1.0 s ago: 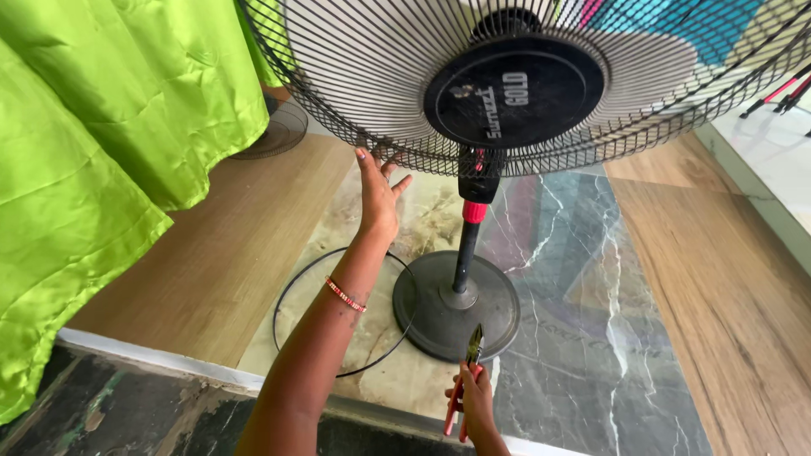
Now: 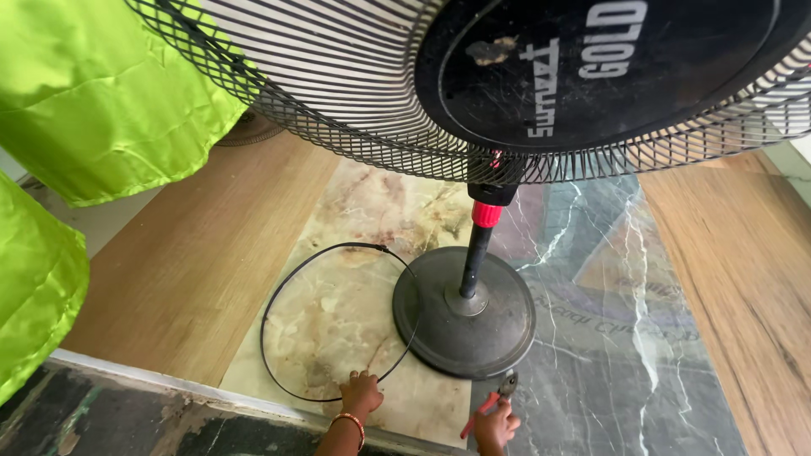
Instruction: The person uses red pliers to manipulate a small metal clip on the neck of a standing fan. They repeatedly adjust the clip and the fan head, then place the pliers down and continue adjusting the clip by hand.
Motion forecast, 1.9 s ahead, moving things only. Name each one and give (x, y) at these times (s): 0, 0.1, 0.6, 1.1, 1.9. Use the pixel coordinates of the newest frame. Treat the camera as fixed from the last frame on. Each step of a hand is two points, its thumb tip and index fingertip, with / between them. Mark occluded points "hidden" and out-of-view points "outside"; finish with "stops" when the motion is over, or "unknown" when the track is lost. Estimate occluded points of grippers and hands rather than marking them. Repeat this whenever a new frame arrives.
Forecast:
thin black fan guard ring: (341, 322) (339, 321) (374, 361) (425, 391) outside
left hand: (379, 393)/(375, 380) (373, 388)/(378, 381) (438, 415)/(444, 407) (384, 328)/(349, 297) (388, 358)/(400, 336)
right hand: (473, 404)/(508, 388) (475, 402)/(503, 384) (451, 366)/(464, 363) (519, 332)/(521, 318) (511, 394)/(513, 365)

